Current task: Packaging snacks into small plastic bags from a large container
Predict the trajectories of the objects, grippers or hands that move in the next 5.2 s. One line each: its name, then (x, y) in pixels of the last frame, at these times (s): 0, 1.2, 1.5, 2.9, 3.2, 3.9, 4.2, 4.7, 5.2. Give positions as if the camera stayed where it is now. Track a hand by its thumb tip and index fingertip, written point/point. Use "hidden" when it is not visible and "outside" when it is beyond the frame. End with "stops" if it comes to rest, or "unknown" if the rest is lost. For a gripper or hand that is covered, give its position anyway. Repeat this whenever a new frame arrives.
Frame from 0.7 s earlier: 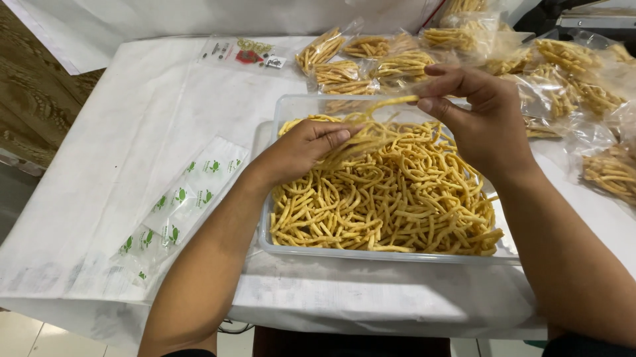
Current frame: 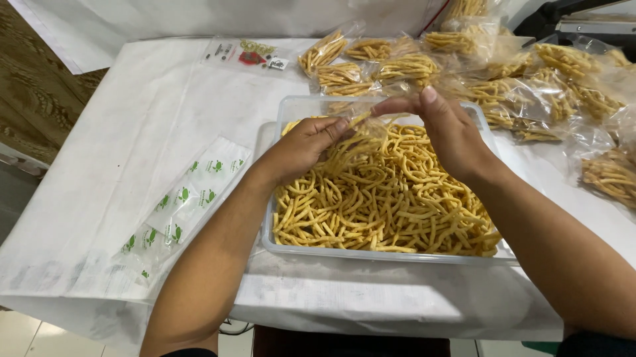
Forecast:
small clear plastic bag of snack sticks: (356, 144) (348, 121) (340, 115) (338, 126) (329, 121) (343, 120) (335, 121) (336, 114) (334, 110)
left hand: (345, 122)/(364, 120) (336, 142)/(335, 131) (331, 137)/(328, 122) (339, 139)/(336, 112) (333, 135)/(333, 117) (341, 143)/(338, 120) (344, 144)/(344, 122) (337, 130)/(332, 113) (328, 127)/(325, 112)
right hand: (425, 86)/(375, 110) (407, 50)/(396, 59) (363, 139)/(369, 137) (354, 103)/(354, 94) (335, 89)/(327, 104) (359, 95)/(369, 96) (346, 85)/(356, 90) (407, 51)/(398, 32) (375, 132)/(370, 132)

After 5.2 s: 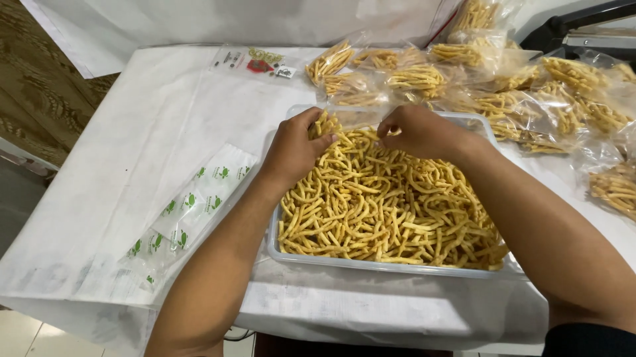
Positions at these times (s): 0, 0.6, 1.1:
yellow snack stick: hidden (417, 71) (395, 91)
right hand: (380, 145)/(375, 144) (441, 71)/(435, 59) (423, 93)/(414, 82)

